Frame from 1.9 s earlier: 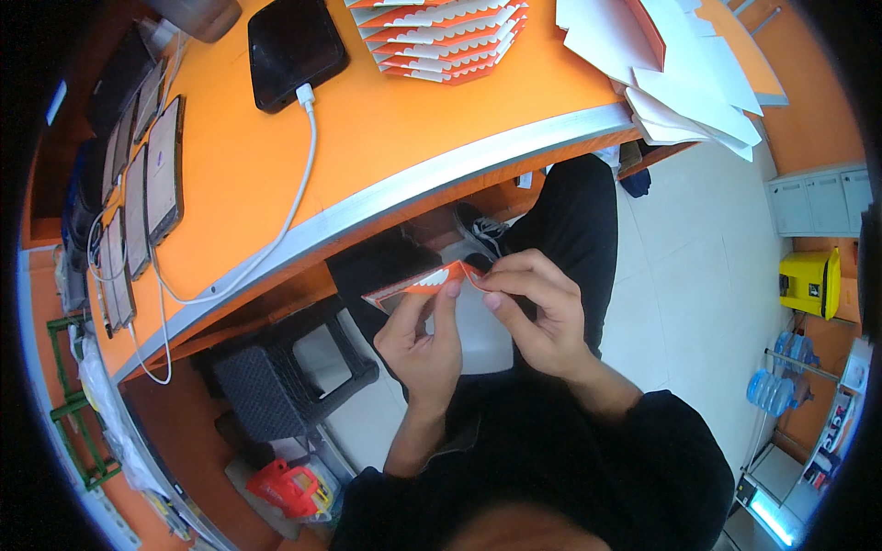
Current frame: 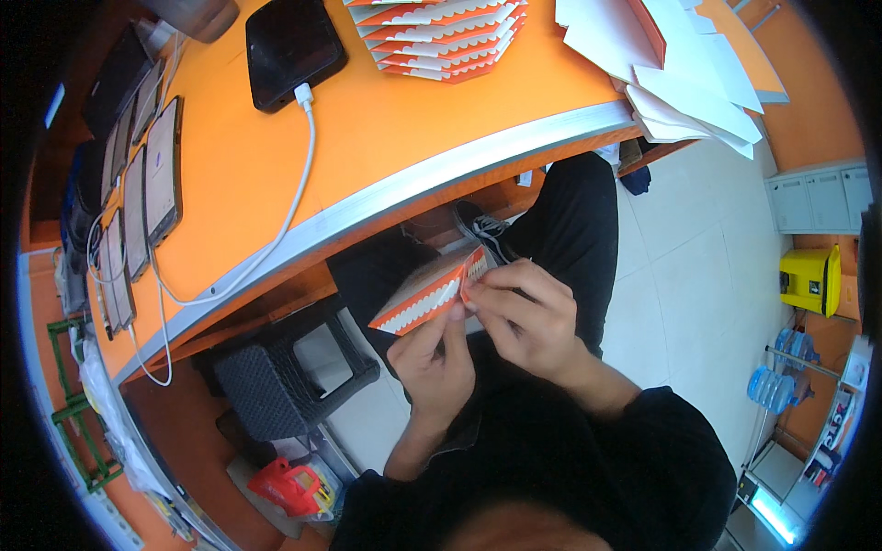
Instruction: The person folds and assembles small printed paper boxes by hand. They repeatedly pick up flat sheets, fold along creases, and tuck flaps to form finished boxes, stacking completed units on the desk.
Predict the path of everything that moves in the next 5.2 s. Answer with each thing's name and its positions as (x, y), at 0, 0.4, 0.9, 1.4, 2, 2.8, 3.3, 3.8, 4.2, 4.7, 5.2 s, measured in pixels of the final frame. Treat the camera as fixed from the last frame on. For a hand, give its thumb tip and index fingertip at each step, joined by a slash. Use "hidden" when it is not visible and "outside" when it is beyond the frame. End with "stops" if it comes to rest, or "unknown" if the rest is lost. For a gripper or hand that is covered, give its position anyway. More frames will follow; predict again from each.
folded printed paper box: (441, 287) (443, 261) (485, 321) (521, 381) (460, 382) (483, 372) (487, 300) (478, 330) hidden outside outside
left hand: (458, 307)/(455, 286) (457, 307)/(438, 283) (484, 320)/(479, 305) (383, 346)/(407, 271) (397, 318)/(432, 314) (462, 350)/(458, 328) (460, 359)/(427, 333) (468, 406)/(452, 388) (342, 512)/(91, 389) unknown
right hand: (473, 303)/(469, 287) (471, 305)/(471, 292) (498, 297)/(501, 276) (579, 447)/(587, 430) (513, 480)/(500, 475) (494, 371)/(483, 340) (509, 309)/(497, 307) (510, 332)/(488, 307) unknown

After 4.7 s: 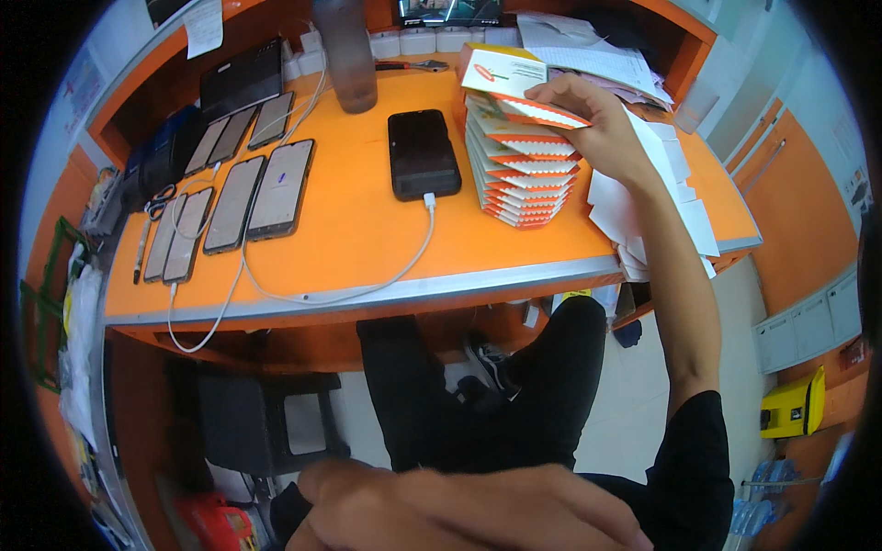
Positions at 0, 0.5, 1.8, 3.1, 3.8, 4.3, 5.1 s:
folded printed paper box: (515, 88) (522, 83) (513, 84) (509, 145) stops
left hand: outside outside outside/(453, 525) outside outside outside (477, 496)/(552, 476)
right hand: (549, 119)/(535, 97) (567, 117)/(546, 90) (458, 74)/(485, 50) (470, 125)/(488, 85) stops

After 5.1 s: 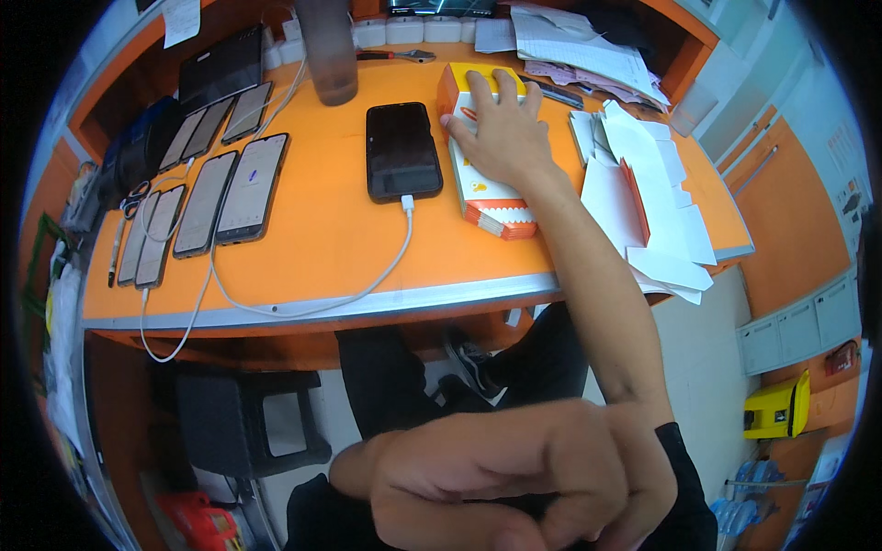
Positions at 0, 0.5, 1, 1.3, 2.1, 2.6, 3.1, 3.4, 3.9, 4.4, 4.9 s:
folded printed paper box: (491, 146) (501, 150) (491, 147) (491, 148) (497, 135) (514, 103) stops
left hand: outside/(537, 547) (352, 458)/(442, 488) (437, 282)/(473, 307) (429, 295)/(472, 314) (466, 449)/(452, 394) (372, 374)/(383, 389) (371, 359)/(343, 343) (380, 355)/(334, 340) (378, 368)/(338, 352) (379, 415)/(359, 407) (387, 374)/(337, 350)
right hand: (450, 121)/(474, 78) (461, 125)/(486, 81) (450, 122)/(474, 79) (450, 121)/(474, 79) (472, 103)/(502, 75) outside (604, 499)/(596, 451) (667, 489)/(606, 407) (596, 391)/(503, 310) (584, 404)/(528, 367) (638, 242)/(654, 221)

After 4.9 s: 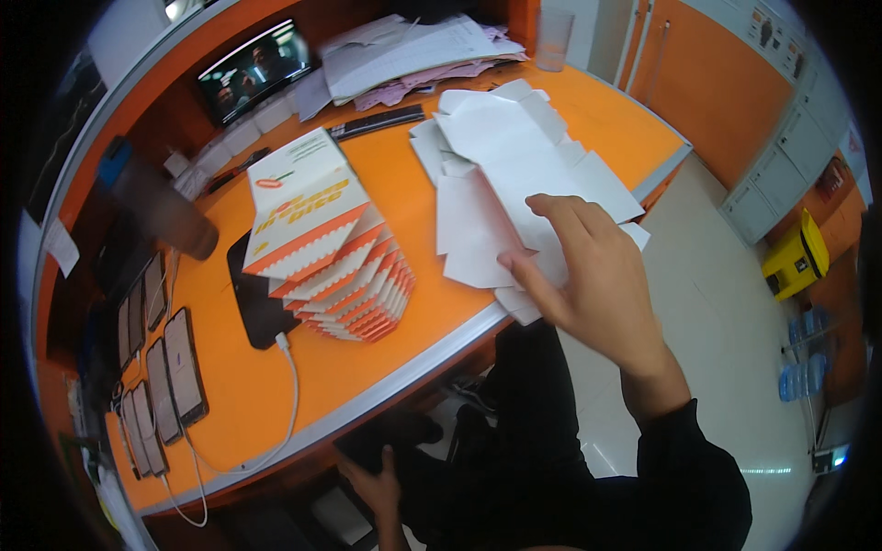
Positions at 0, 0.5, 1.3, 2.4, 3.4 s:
flat printed paper box sheet: (531, 165) (512, 155) (514, 161) (406, 165) (501, 390)
left hand: (387, 449)/(337, 447) (385, 450)/(338, 447) (385, 478)/(362, 479) (390, 459)/(362, 433) (410, 463)/(388, 434)
right hand: (526, 253)/(535, 218) (548, 200)/(561, 210) (545, 197)/(538, 197) (530, 370)/(514, 354) (437, 468)/(423, 438)

